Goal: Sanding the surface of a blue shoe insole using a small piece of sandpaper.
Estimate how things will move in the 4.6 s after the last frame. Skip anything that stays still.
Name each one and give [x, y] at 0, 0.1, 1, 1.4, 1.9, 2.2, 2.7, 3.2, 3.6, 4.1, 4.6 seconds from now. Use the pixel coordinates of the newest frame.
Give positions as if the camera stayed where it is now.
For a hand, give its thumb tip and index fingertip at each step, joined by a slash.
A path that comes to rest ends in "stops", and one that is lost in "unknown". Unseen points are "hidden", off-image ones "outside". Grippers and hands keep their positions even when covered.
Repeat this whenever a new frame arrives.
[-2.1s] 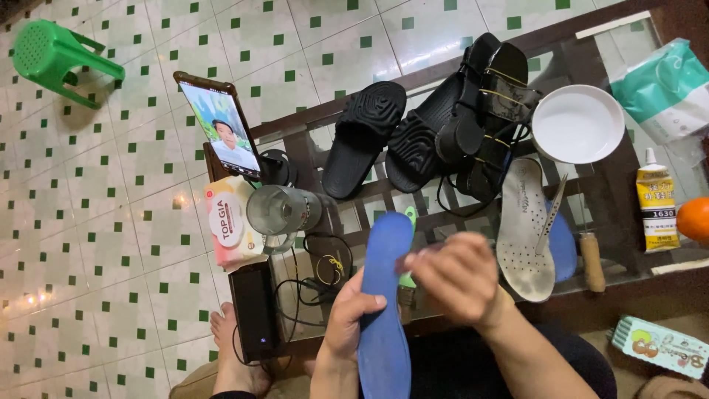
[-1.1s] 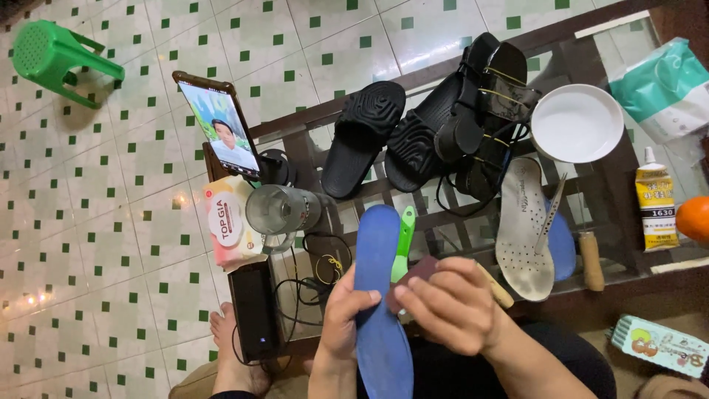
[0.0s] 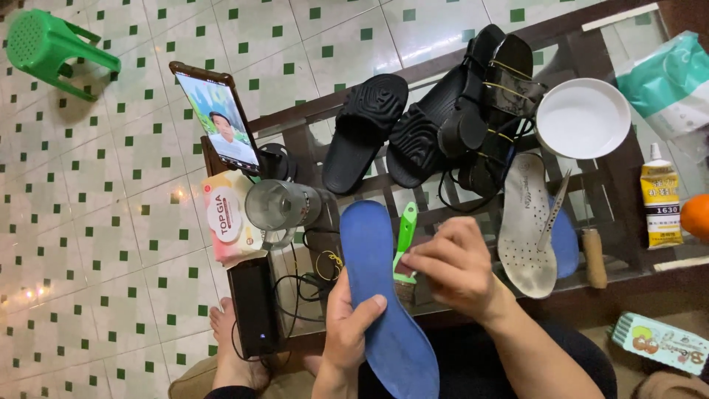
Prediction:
small dark red sandpaper piece: [408, 265] [414, 276] [421, 272] [418, 286] [420, 281] [420, 282] [417, 270] [421, 285] [419, 272] [424, 287] [425, 271]
right hand: [407, 270]/[404, 263] [415, 275]/[407, 268] [421, 279]/[411, 275] [414, 292]/[411, 285] [416, 291]/[411, 284] [414, 290]/[412, 284] [418, 277]/[413, 275] [421, 298]/[413, 288] [417, 293]/[411, 282] [422, 298]/[415, 289] [418, 293]/[415, 279]

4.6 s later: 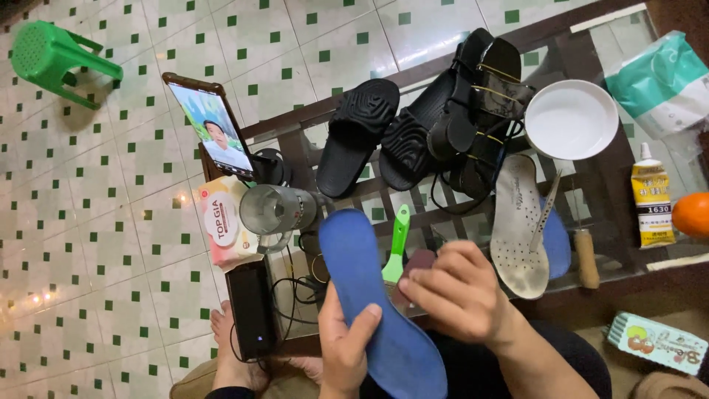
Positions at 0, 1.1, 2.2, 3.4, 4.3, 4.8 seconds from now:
blue shoe insole: [370, 305] [371, 303] [372, 301] [379, 305] [385, 307] [382, 301]
small dark red sandpaper piece: [413, 274] [399, 279] [407, 270] [419, 258] [417, 251] [422, 244]
left hand: [373, 302]/[367, 269] [373, 295]/[365, 242] [375, 299]/[360, 250] [385, 300]/[373, 256] [388, 301]/[379, 256] [390, 300]/[379, 259]
right hand: [406, 295]/[403, 282] [387, 295]/[388, 283] [404, 282]/[397, 273] [422, 261]/[409, 258] [427, 261]/[410, 252] [425, 249]/[412, 245]

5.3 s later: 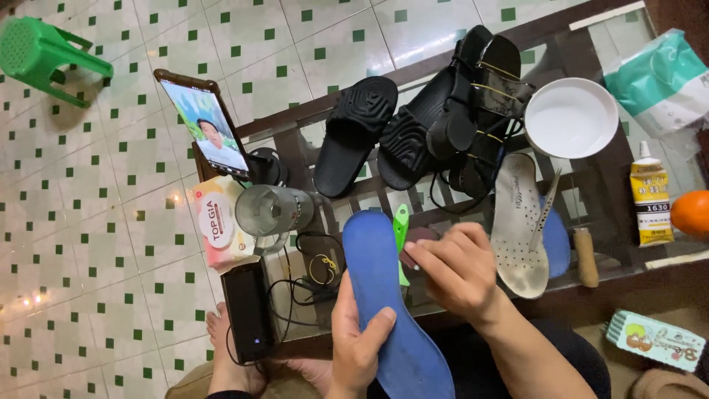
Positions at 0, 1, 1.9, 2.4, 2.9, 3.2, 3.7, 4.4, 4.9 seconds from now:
blue shoe insole: [384, 309] [382, 304] [380, 306] [385, 315] [381, 314] [376, 334] [362, 392] [419, 302] [441, 293]
small dark red sandpaper piece: [418, 244] [416, 250] [419, 258] [422, 237] [407, 252] [408, 217] [379, 352] [431, 293] [453, 283]
left hand: [388, 303]/[374, 259] [388, 300]/[379, 262] [386, 299]/[380, 263] [388, 309]/[381, 263] [385, 307]/[377, 264] [382, 331]/[374, 282] [369, 387]/[347, 331] [205, 354]/[181, 352] outside
right hand: [425, 257]/[409, 247] [432, 252]/[411, 251] [425, 273]/[411, 263] [416, 249]/[410, 243] [401, 263]/[399, 250] [419, 215]/[411, 213] [383, 370]/[388, 371] [426, 275]/[432, 277] [449, 264]/[452, 266]

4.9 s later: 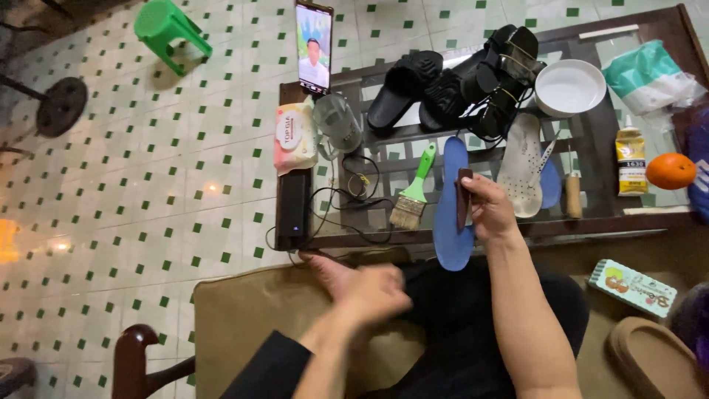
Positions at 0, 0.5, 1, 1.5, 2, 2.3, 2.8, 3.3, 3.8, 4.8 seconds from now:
blue shoe insole: [452, 205] [489, 210] [494, 211] [493, 208] [474, 191] [479, 193] [475, 195] [480, 194] [474, 186] [472, 188]
small dark red sandpaper piece: [463, 197] [498, 204] [506, 208] [503, 205] [484, 187] [489, 190] [486, 193] [492, 191] [486, 185] [483, 185]
left hand: [397, 292]/[394, 290] [516, 352]/[510, 343] [485, 290]/[500, 316] [484, 285]/[503, 312] [486, 281]/[503, 312] [483, 283]/[503, 315] [486, 283]/[503, 312] [489, 295]/[496, 319] [490, 277]/[516, 311] unknown
right hand: [463, 180]/[465, 183] [497, 189]/[494, 188] [511, 192]/[505, 192] [506, 188]/[501, 190] [486, 174]/[481, 179] [493, 175]/[488, 178] [488, 178]/[482, 182] [494, 176]/[488, 181] [491, 170]/[486, 172] [488, 171]/[483, 171]

